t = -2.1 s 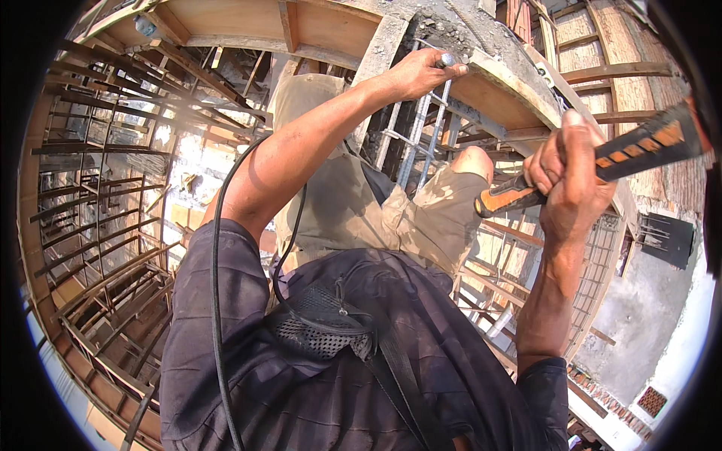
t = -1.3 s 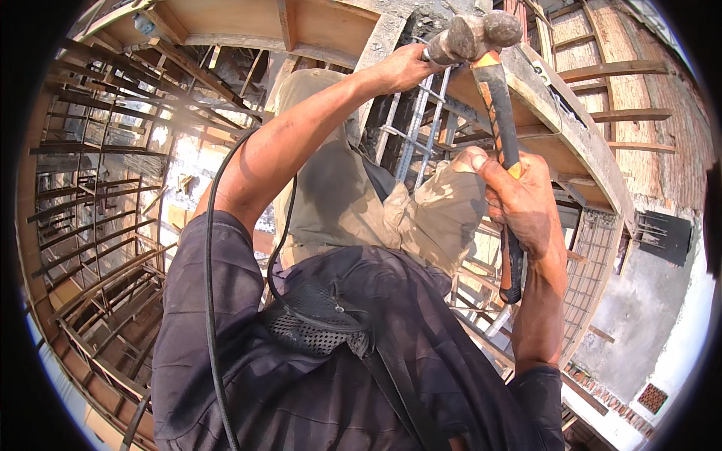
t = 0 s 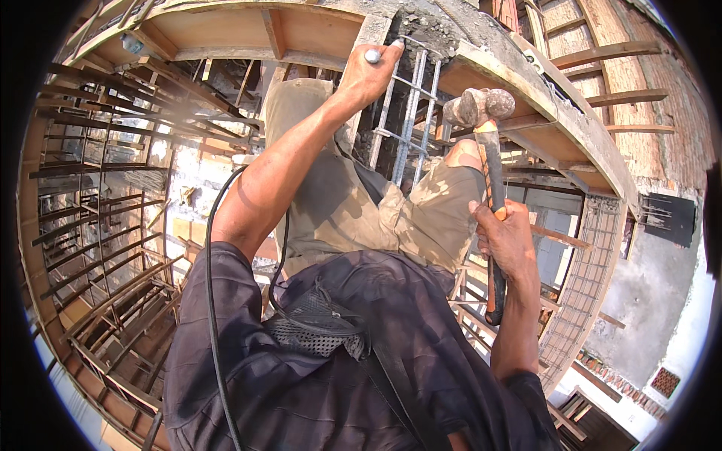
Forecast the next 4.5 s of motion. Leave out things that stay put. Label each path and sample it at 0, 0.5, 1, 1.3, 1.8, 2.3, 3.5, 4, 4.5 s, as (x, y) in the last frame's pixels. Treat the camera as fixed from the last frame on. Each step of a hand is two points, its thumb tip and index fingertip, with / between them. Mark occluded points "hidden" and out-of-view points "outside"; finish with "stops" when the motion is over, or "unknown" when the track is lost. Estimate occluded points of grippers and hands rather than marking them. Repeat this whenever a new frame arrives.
hammer with black and orange handle: (493, 180) (510, 184) (501, 166) (525, 151) (596, 114) (535, 142) (570, 104) (489, 89) (488, 90)
long steel chisel: (372, 56) (415, 16) (406, 6) (410, 37) (408, 13) (418, 37) (406, 24) hidden hidden
left hand: (400, 52)/(378, 77) (437, 11)/(420, 33) outside/(423, 2) (436, 23)/(414, 46) (429, 3)/(429, 6) (439, 22)/(422, 43) (421, 12)/(412, 23) (446, 1)/outside (451, 9)/(441, 4)
right hand: (474, 206)/(485, 225) (484, 209)/(493, 227) (474, 198)/(487, 222) (493, 187)/(504, 205) (547, 135)/(553, 151) (501, 167)/(511, 187) (527, 121)/(531, 141) (470, 97)/(485, 126) (470, 90)/(484, 113)

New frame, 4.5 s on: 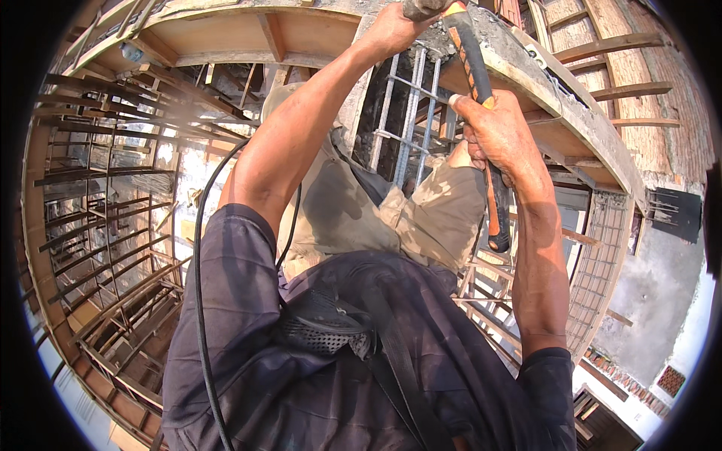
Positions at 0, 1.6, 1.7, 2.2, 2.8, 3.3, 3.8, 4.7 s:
hammer with black and orange handle: (481, 90) (525, 218) (533, 222) (618, 329) (630, 324) (662, 318) (652, 337) (648, 327)
long steel chisel: hidden (520, 125) (514, 115) (510, 101) (502, 86) (498, 80) (497, 75) (512, 83)
left hand: (442, 7)/(432, 2) (574, 143)/(544, 146) (564, 144)/(537, 145) (559, 129)/(537, 127) (556, 115)/(542, 110) (543, 111)/(541, 103) (542, 102)/(537, 93) (545, 100)/(530, 95)
right hand: (462, 91)/(477, 114) (499, 224)/(503, 245) (506, 232)/(508, 254) (598, 272)/(576, 296) (634, 281)/(608, 298) unknown

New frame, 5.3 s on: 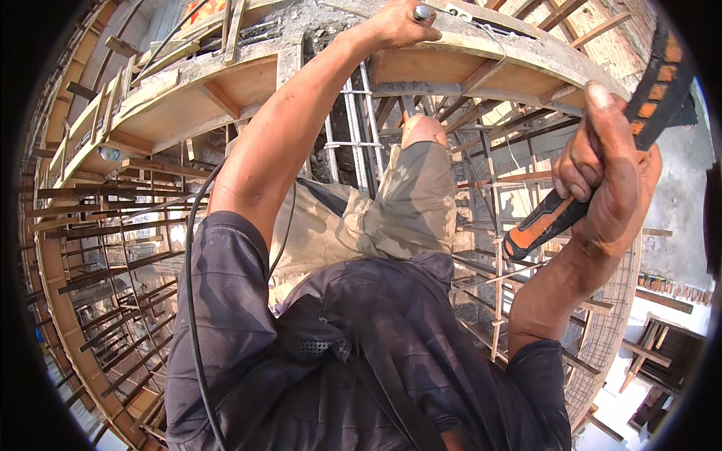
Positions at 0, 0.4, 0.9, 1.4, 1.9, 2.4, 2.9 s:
hammer with black and orange handle: (643, 124) (469, 120) (470, 101) (634, 73) (620, 173) (461, 93) (430, 120)
long steel chisel: (420, 15) (417, 15) (415, 16) (413, 17) (402, 17) (381, 18) (388, 17)
left hand: (427, 33)/(415, 24) (429, 42)/(423, 30) (435, 40)/(439, 27) (410, 40)/(408, 32) (412, 37)/(404, 30) (395, 39)/(386, 30) (395, 24)/(399, 21)
right hand: (586, 92)/(578, 129) (444, 134)/(455, 153) (470, 110)/(473, 136) (596, 33)/(580, 53) (600, 47)/(591, 82) (439, 105)/(455, 130) (405, 127)/(417, 148)

